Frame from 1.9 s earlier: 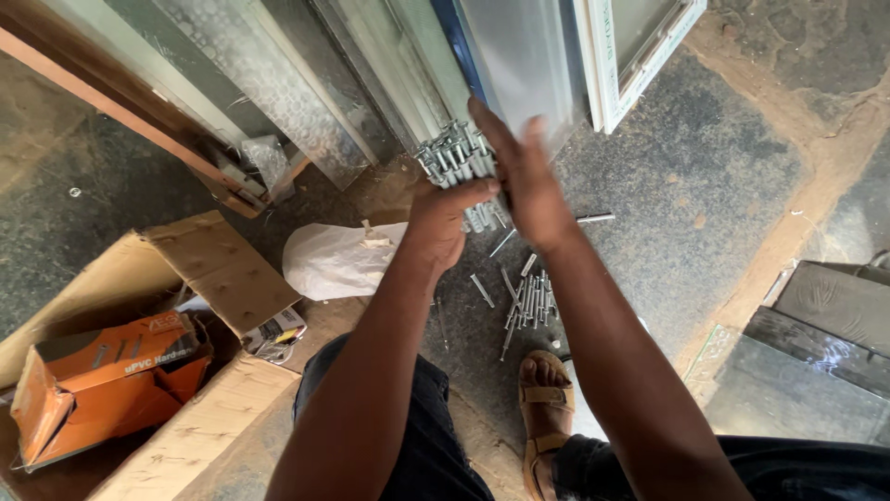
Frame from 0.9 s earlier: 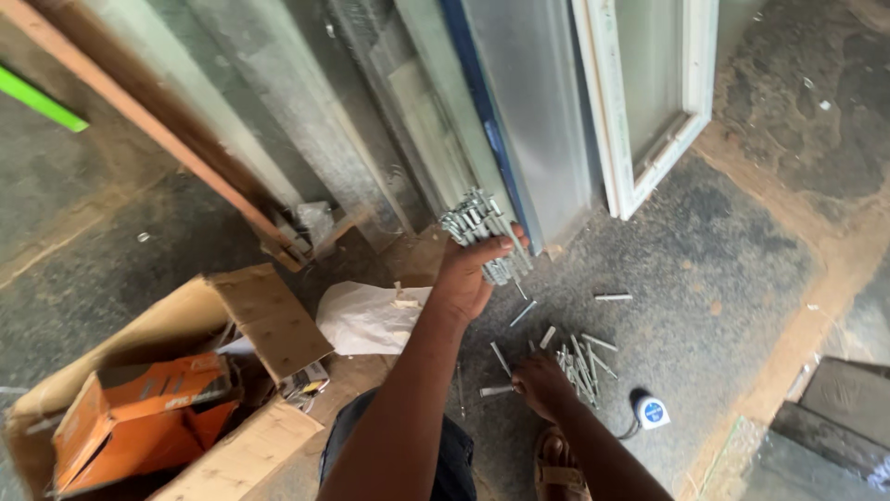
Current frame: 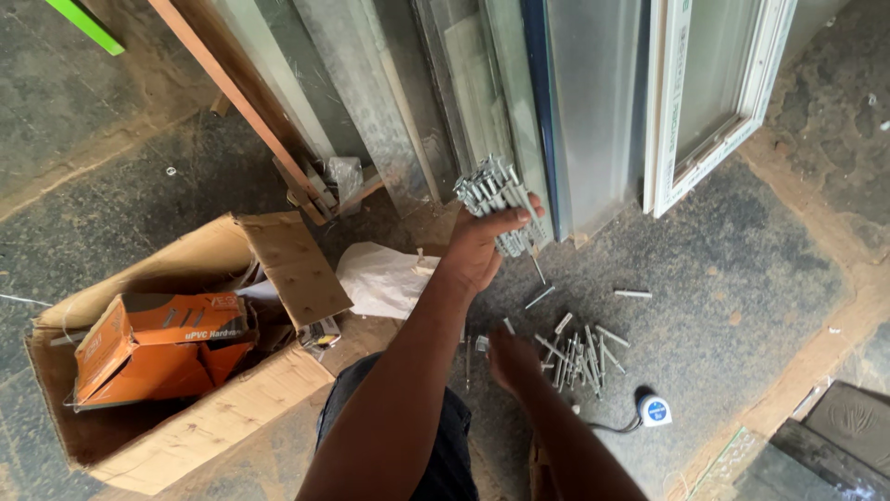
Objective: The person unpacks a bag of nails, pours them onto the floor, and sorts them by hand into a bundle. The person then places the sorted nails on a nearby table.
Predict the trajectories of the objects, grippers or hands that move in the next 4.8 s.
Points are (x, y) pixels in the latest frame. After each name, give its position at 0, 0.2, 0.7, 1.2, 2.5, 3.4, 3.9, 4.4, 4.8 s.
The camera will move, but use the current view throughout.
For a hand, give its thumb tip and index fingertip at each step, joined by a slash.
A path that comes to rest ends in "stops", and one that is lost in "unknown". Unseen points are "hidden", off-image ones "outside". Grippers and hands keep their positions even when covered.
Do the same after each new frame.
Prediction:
bundle of nails with grey sleeves: (496, 203) (496, 203) (528, 209) (538, 209) (585, 241) (534, 247) (417, 366) (440, 389) (429, 380)
left hand: (523, 217)/(524, 194) (520, 214)/(519, 191) (551, 224)/(552, 205) (561, 228)/(565, 216) (604, 269)/(591, 213) (554, 289)/(544, 247) (455, 396)/(436, 345) (457, 405)/(455, 360) (461, 398)/(457, 358)
right hand: (485, 355)/(494, 340) (508, 302)/(518, 304) (563, 200)/(563, 192) (599, 212)/(587, 185) (626, 228)/(589, 200) (586, 225)/(533, 201) (395, 381)/(380, 352) (416, 398)/(411, 372) (437, 364)/(415, 339)

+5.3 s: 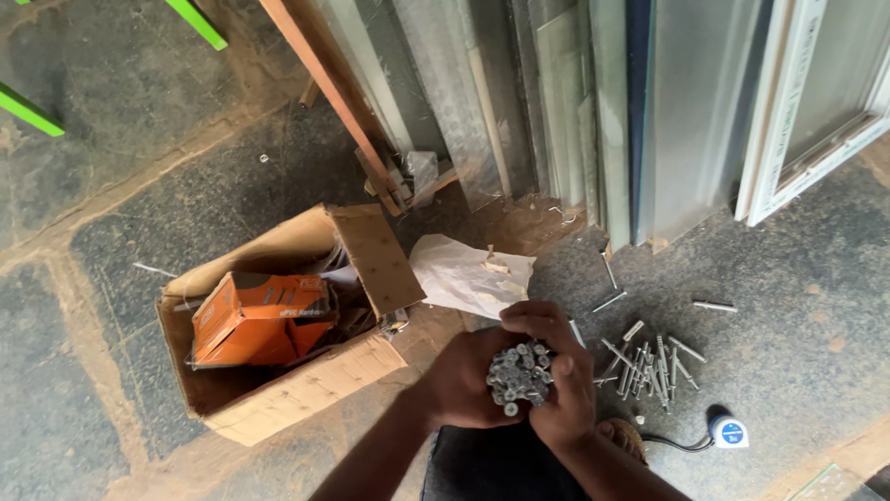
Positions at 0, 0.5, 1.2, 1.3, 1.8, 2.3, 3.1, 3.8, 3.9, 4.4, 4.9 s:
bundle of nails with grey sleeves: (520, 376) (491, 381) (515, 361) (503, 323) (626, 250) (633, 228) (664, 229) (640, 220) (640, 222) (651, 234) (653, 234)
left hand: (525, 407)/(529, 351) (515, 402)/(513, 358) (519, 385)/(520, 347) (541, 361)/(538, 316) (658, 268)/(652, 245) (660, 251)/(658, 235) (692, 255)/(690, 229) (658, 237)/(664, 205) (660, 237)/(669, 206) (666, 245)/(688, 219) (665, 249)/(684, 210)
right hand: (563, 357)/(510, 322) (479, 378)/(467, 350) (502, 341)/(491, 321) (567, 297)/(522, 270) (622, 364)/(621, 356) (599, 380)/(598, 370) (720, 242)/(716, 234) (720, 242)/(706, 221) (725, 242)/(718, 221) (764, 215)/(778, 211) (697, 246)/(697, 222)

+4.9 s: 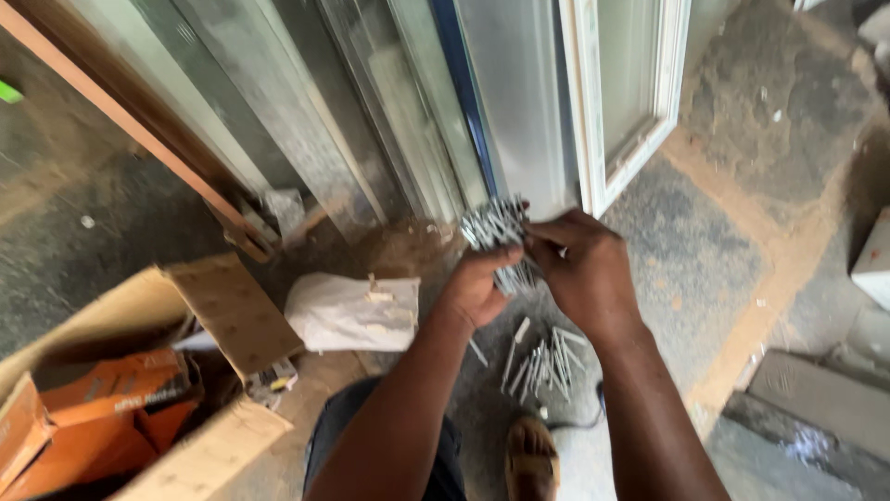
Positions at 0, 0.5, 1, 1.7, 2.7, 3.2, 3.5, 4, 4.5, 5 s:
bundle of nails with grey sleeves: (501, 239) (499, 240) (491, 243) (500, 248) (506, 252) (500, 253) (501, 251) (500, 253) (499, 252) (520, 249)
grey wall plug: (570, 335) (570, 335) (570, 335) (570, 335) (570, 335) (574, 338) (620, 319) stops
left hand: (515, 251)/(526, 213) (507, 249)/(524, 204) (492, 255)/(514, 206) (502, 259)/(525, 212) (508, 263)/(532, 216) (502, 265)/(526, 217) (504, 263)/(527, 214) (501, 263)/(526, 218) (505, 263)/(528, 219) (529, 256)/(551, 218)
right hand: (534, 244)/(529, 223) (565, 227)/(562, 218) (551, 373)/(555, 367) (579, 356)/(589, 352) (554, 392)/(558, 388) (571, 359)/(582, 346) (572, 361)/(578, 359) (548, 348)/(560, 348) (554, 357)/(561, 361) (602, 214)/(593, 201)

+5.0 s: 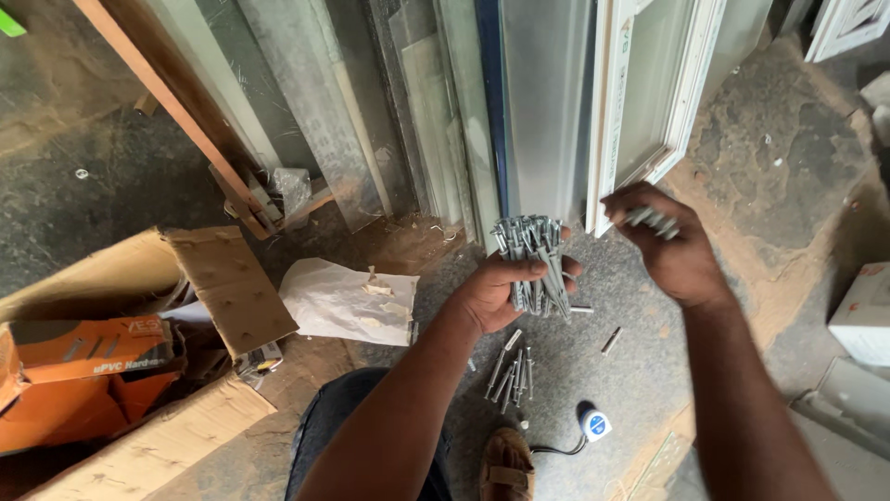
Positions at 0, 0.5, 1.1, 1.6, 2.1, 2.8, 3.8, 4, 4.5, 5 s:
bundle of nails with grey sleeves: (533, 260) (550, 280) (552, 297) (553, 285) (542, 274) (548, 280) (520, 260) (533, 263) (390, 408) (392, 437)
left hand: (542, 268)/(566, 233) (543, 267)/(581, 264) (518, 266)/(586, 276) (546, 270)/(581, 271) (563, 275)/(580, 263) (569, 288)/(575, 269) (546, 269)/(555, 242) (552, 277)/(558, 251) (420, 451)/(408, 363) (425, 454)/(409, 386)
right hand: (616, 236)/(610, 222) (580, 298)/(550, 278) (575, 315)/(530, 269) (582, 283)/(533, 241) (563, 264)/(545, 219) (570, 232)/(543, 241) (559, 256)/(540, 194) (541, 240)/(547, 189) (407, 442)/(407, 328) (405, 432)/(382, 372)

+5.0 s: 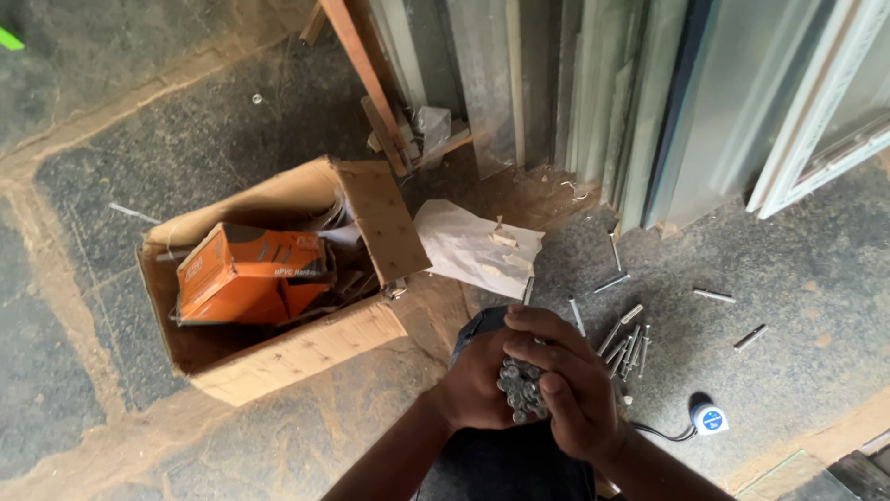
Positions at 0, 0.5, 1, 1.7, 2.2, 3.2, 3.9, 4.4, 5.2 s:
bundle of nails with grey sleeves: (526, 387) (532, 362) (583, 378) (642, 263) (615, 220) (639, 212) (638, 234) (644, 232) (617, 258)
left hand: (546, 408)/(541, 342) (545, 407)/(545, 330) (579, 400)/(589, 308) (657, 284)/(669, 213) (610, 245)/(584, 206) (666, 212)/(596, 178) (680, 201)/(629, 145) (672, 167)/(655, 126) (647, 184)/(622, 183)
right hand: (552, 389)/(527, 326) (609, 401)/(576, 283) (518, 415)/(585, 274) (578, 282)/(651, 191) (611, 228)/(572, 214) (681, 206)/(615, 186) (636, 214)/(597, 190) (635, 218)/(597, 200) (613, 228)/(585, 211)

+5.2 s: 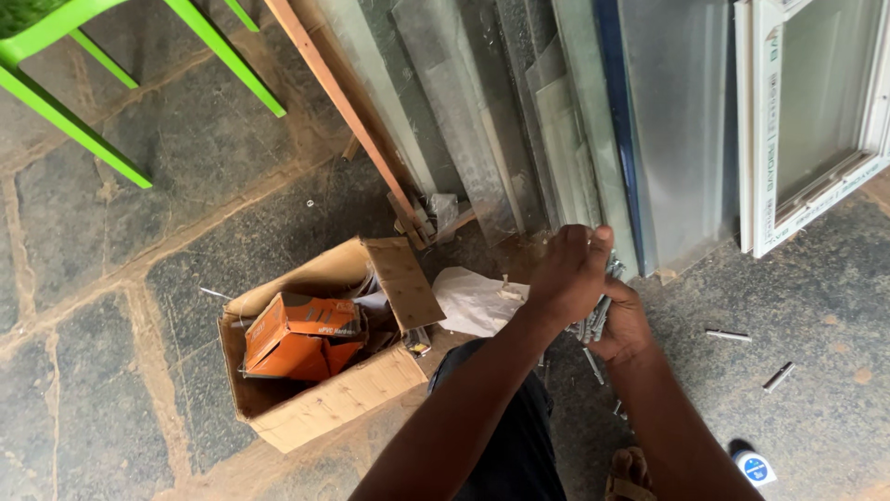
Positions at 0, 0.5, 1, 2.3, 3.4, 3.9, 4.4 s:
bundle of nails with grey sleeves: (601, 299) (617, 295) (638, 273) (678, 286) (724, 88) outside hidden
white plastic bag: (477, 301) (477, 301) (477, 301) (531, 274) (472, 302) stops
left hand: (602, 233)/(592, 236) (649, 242)/(620, 230) (608, 187)/(616, 163) (505, 286)/(505, 278) (472, 407)/(471, 384) (278, 355)/(271, 339) outside
right hand: (595, 275)/(571, 264) (622, 267)/(592, 257) (645, 260)/(622, 237) (695, 280)/(668, 243) (733, 69)/(687, 48) outside/(736, 79) unknown

